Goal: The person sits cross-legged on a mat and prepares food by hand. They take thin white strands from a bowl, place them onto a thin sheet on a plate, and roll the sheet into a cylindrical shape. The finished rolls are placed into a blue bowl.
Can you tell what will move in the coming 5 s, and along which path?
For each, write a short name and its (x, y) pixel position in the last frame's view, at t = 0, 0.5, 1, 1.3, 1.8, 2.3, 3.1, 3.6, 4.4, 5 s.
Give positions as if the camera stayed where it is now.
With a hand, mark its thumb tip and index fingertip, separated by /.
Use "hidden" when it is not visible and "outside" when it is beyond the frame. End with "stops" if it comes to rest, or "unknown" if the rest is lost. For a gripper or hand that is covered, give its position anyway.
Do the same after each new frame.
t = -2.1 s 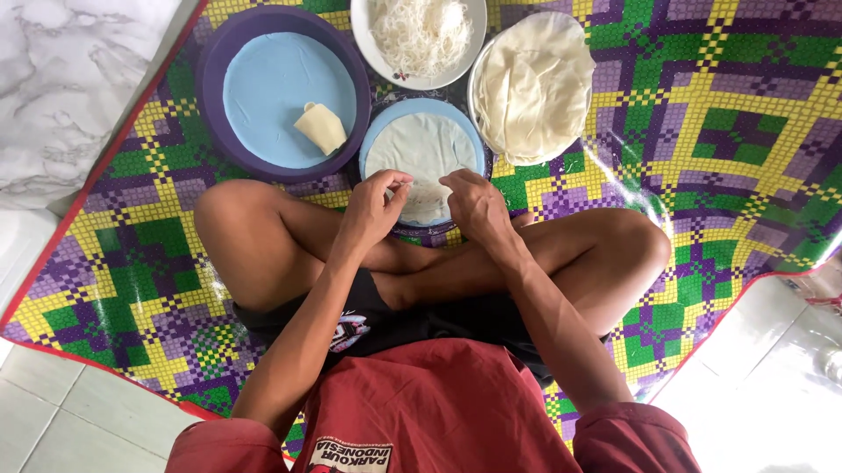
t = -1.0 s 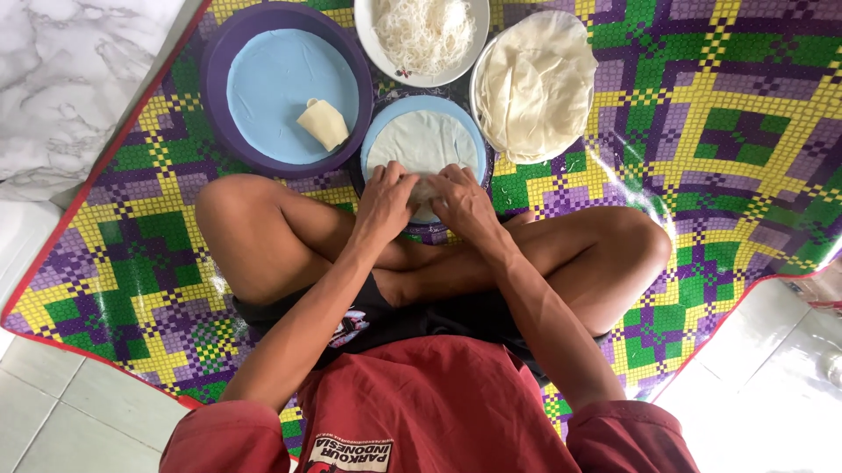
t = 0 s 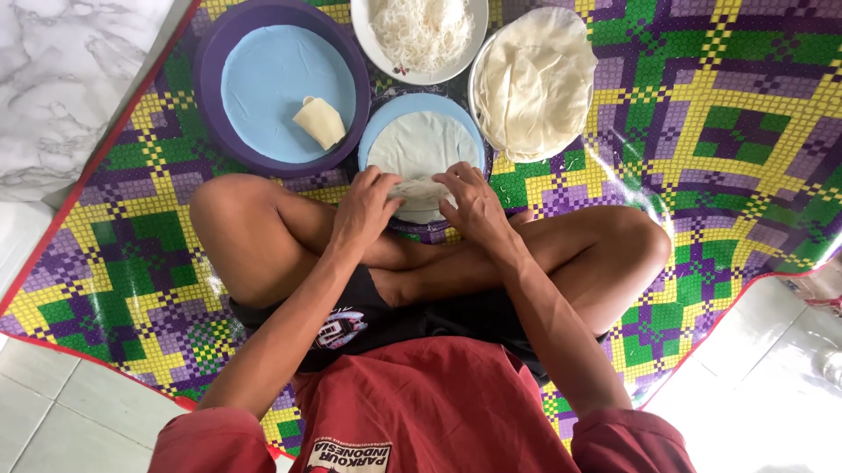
left hand: (400, 203)/(398, 182) (406, 188)/(404, 174) (403, 189)/(409, 178) (401, 194)/(404, 173) (410, 187)/(414, 172) (413, 188)/(410, 183) (412, 190)/(410, 184) (405, 187)/(422, 168) (401, 193)/(411, 166) (392, 183)/(400, 168)
right hand: (444, 201)/(432, 180) (439, 197)/(429, 179) (436, 195)/(427, 179) (439, 197)/(430, 176) (444, 183)/(428, 184) (437, 195)/(431, 175) (442, 183)/(434, 177) (434, 185)/(432, 184) (445, 182)/(430, 175) (440, 179)/(432, 175)

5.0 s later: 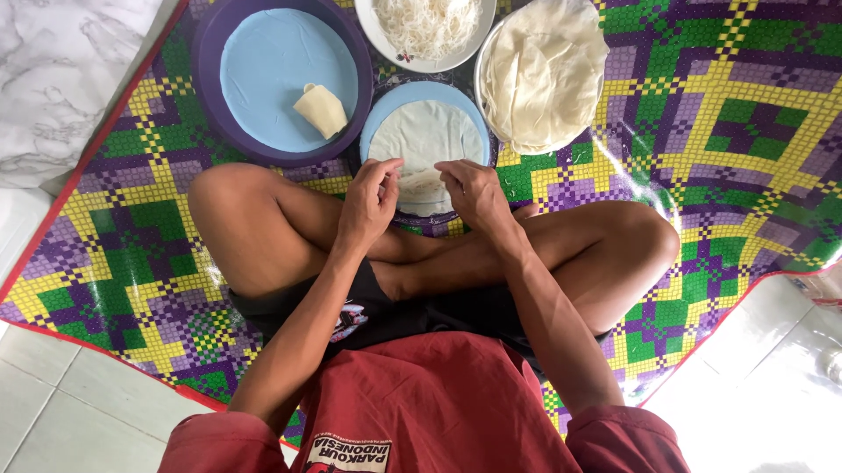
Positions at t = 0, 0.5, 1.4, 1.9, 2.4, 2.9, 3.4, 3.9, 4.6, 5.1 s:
pinch of white noodle strands: hidden hidden hidden hidden hidden (433, 11) (429, 145) (424, 175) hidden hidden
left hand: (394, 176)/(403, 160) (390, 170)/(400, 156) (403, 178)/(405, 161) (398, 122)/(408, 100) (398, 57)/(406, 40) (419, 25)/outside (419, 148)/(426, 127) (403, 178)/(407, 157) (382, 167)/(395, 149) (398, 163)/(403, 159)
right hand: (444, 172)/(435, 168) (454, 173)/(445, 151) (463, 170)/(452, 168) (449, 118)/(449, 112) (434, 32)/(434, 31) (445, 4)/outside (443, 140)/(441, 139) (445, 177)/(446, 175) (430, 180)/(426, 177) (432, 180)/(422, 169)

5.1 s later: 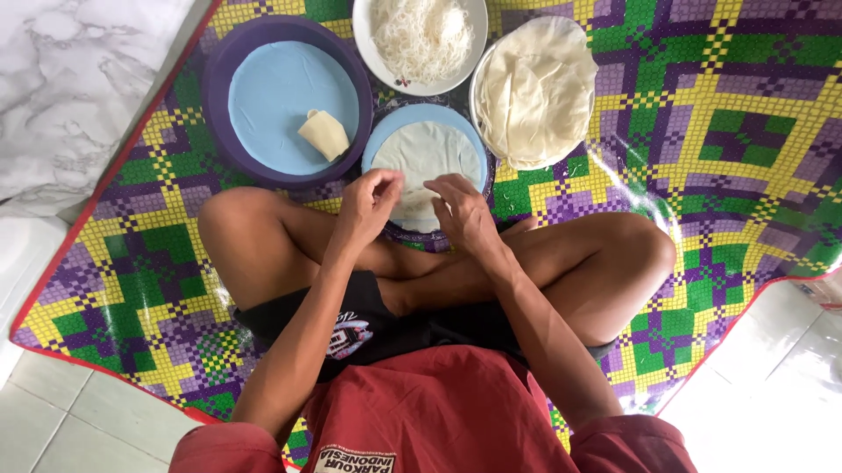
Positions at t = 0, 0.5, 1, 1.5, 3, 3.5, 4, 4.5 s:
pinch of white noodle strands: hidden hidden (429, 49) (423, 39) (451, 39) (446, 35) (436, 115) (426, 194)
left hand: (398, 183)/(402, 179) (394, 125)/(401, 99) (380, 82)/(388, 68) (421, 61)/(406, 11) (405, 54)/(409, 33) (405, 54)/(411, 22) (425, 130)/(430, 114) (409, 199)/(408, 193)
right hand: (431, 197)/(422, 187) (440, 98)/(441, 89) (426, 48)/(426, 46) (432, 31)/(430, 34) (467, 28)/(463, 29) (460, 26)/(454, 29) (454, 101)/(450, 104) (446, 191)/(448, 191)

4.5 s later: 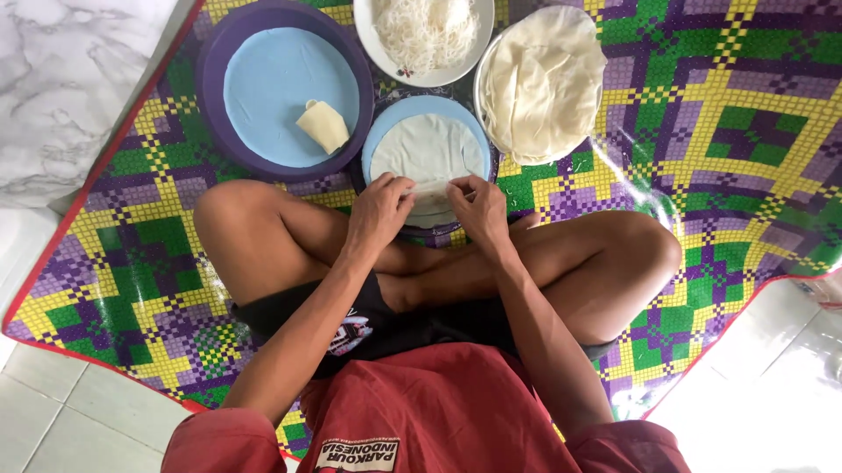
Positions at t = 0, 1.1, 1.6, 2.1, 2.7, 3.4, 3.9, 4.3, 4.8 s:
left hand: (412, 194)/(411, 188) (421, 197)/(416, 201) (415, 191)/(414, 191) (417, 203)/(414, 171) (413, 202)/(410, 189) (397, 199)/(393, 198) (390, 212)/(375, 237) (389, 215)/(368, 241) (390, 208)/(386, 210)
right hand: (450, 186)/(452, 186) (436, 190)/(441, 192) (441, 185)/(443, 195) (445, 199)/(443, 168) (452, 199)/(442, 188) (461, 197)/(460, 184) (473, 196)/(473, 198) (468, 213)/(473, 211) (468, 219)/(470, 222)

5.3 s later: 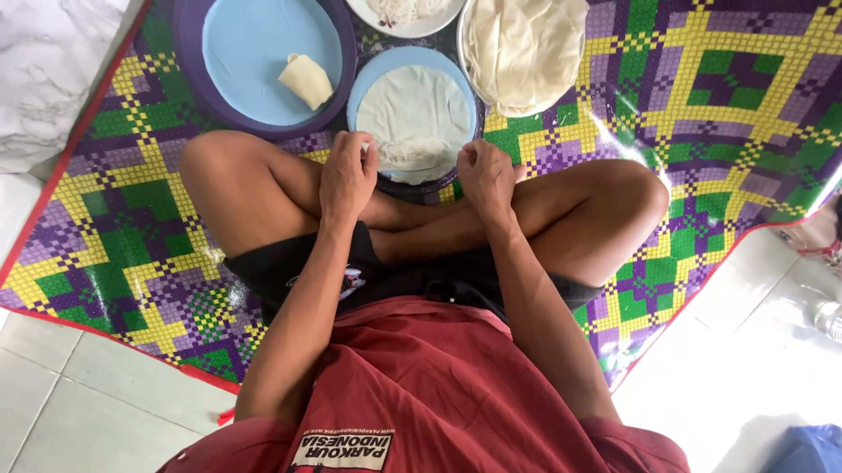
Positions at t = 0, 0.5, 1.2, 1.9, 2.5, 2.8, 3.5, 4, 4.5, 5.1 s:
thin round wrapper sheet: (414, 124) (410, 127) (412, 115) (408, 108) stops
pinch of white noodle strands: hidden hidden hidden hidden hidden hidden hidden outside (411, 60) (416, 138)
left hand: (371, 147)/(369, 140) (370, 145)/(355, 133) (396, 165)/(386, 133) (404, 170)/(391, 137) (401, 145)/(393, 131) (400, 146)/(389, 127) (369, 18)/(377, 4) outside (397, 47)/(418, 50) (398, 145)/(406, 130)
right hand: (462, 153)/(464, 155) (457, 145)/(465, 142) (435, 162)/(429, 134) (422, 166)/(429, 122) (426, 142)/(423, 125) (429, 146)/(426, 125) (395, 3)/(411, 11) outside (415, 61)/(414, 69) (428, 140)/(430, 134)

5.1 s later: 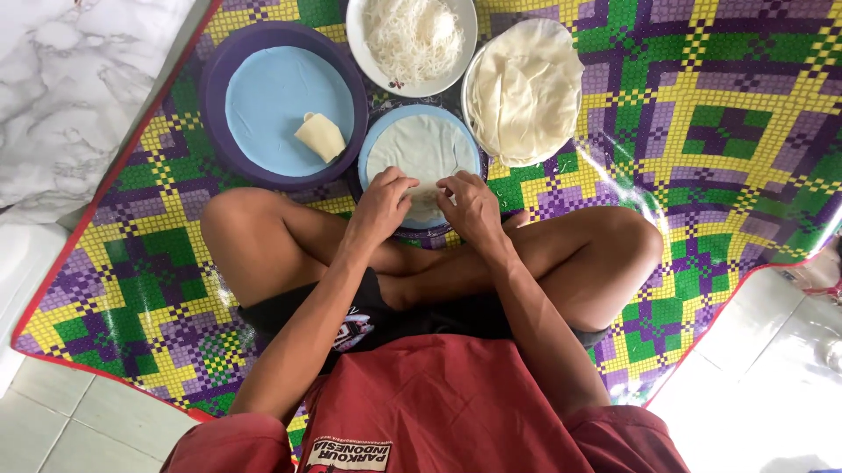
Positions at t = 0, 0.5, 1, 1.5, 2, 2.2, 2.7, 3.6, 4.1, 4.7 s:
pinch of white noodle strands: hidden hidden hidden hidden (421, 46) (419, 47) (432, 57) (418, 189) hidden hidden
left hand: (409, 198)/(417, 184) (393, 184)/(402, 170) (381, 175)/(386, 158) (381, 85)/(386, 74) (384, 59)/(388, 33) (418, 65)/(412, 15) (422, 69)/(425, 52) (409, 190)/(413, 184) (387, 193)/(397, 178) (398, 200)/(406, 161)
right hand: (437, 193)/(440, 187) (439, 189)/(448, 195) (441, 178)/(434, 174) (411, 79)/(426, 81) (427, 46)/(424, 45) (426, 47)/(423, 44) (446, 51)/(440, 53) (427, 188)/(423, 186) (443, 194)/(438, 188) (421, 195)/(419, 191)

